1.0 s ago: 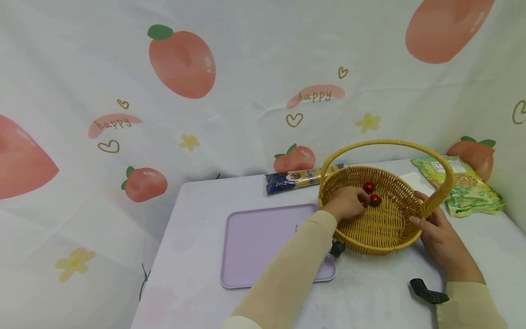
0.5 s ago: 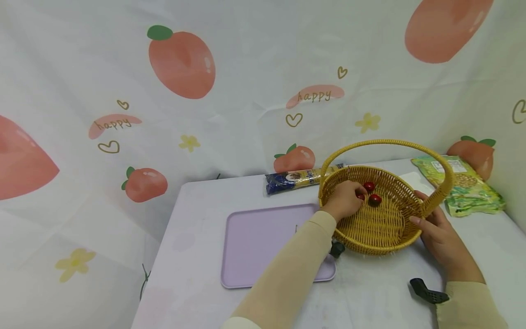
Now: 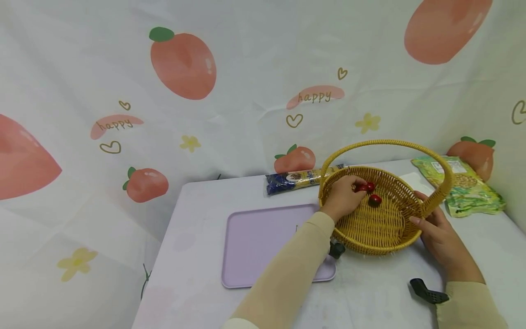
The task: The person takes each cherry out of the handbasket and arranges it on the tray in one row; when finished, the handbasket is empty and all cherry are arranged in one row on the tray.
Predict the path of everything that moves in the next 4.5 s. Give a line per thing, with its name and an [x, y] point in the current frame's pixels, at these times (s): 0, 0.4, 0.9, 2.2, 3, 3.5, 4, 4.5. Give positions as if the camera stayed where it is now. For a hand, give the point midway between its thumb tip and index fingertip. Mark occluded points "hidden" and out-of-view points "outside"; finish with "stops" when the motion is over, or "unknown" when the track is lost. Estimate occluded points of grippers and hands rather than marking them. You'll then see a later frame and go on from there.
red cherry: [362, 187] [363, 183] [359, 189] [314, 217] [291, 232] [287, 235] [286, 241] [286, 243]
left hand: [367, 189] [367, 185] [364, 190] [318, 217] [293, 232] [289, 236] [288, 242] [287, 244]

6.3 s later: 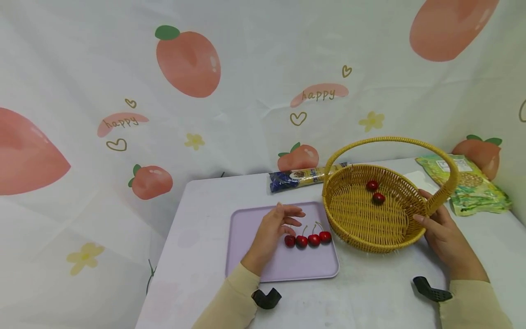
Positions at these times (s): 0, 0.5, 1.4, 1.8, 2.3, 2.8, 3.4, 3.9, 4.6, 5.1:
red cherry: [378, 198] [378, 198] [378, 198] [378, 198] [378, 198] [381, 207] [381, 209] [377, 203] [379, 199] [358, 206]
left hand: [292, 208] [323, 196] [365, 178] [379, 178] [387, 185] [388, 214] [388, 214] [383, 207] [385, 202] [366, 208]

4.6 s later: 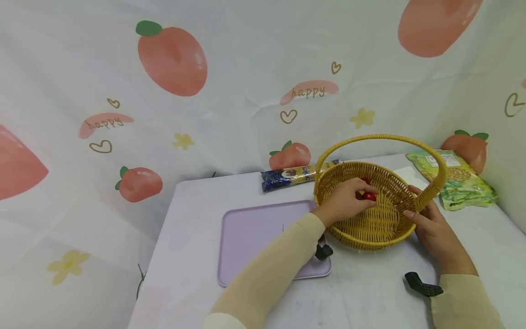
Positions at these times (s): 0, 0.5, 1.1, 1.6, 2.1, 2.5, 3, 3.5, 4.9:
red cherry: [370, 196] [349, 204] [306, 212] [280, 218] [267, 229] [266, 235] [268, 239] stops
left hand: [376, 199] [357, 206] [312, 213] [283, 218] [269, 230] [268, 235] stops

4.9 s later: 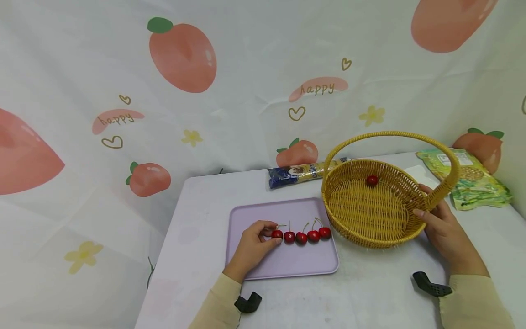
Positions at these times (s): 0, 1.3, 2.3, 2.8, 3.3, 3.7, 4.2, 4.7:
red cherry: [372, 181] [372, 181] [372, 181] [372, 181] [372, 181] [372, 183] [374, 195] [372, 191]
left hand: [277, 235] [310, 199] [358, 172] [369, 163] [374, 164] [382, 182] [379, 200] [378, 196]

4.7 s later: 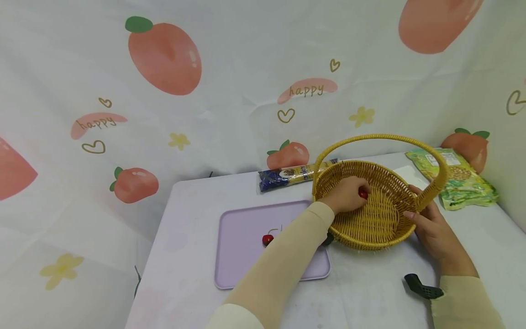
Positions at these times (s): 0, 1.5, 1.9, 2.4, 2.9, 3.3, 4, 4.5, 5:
red cherry: [362, 193] [350, 203] [330, 207] [293, 215] [265, 225] [255, 232] [254, 238] [256, 240] hidden
left hand: [369, 198] [356, 204] [334, 207] [294, 214] [266, 224] [255, 232] [255, 239] [257, 241] unknown

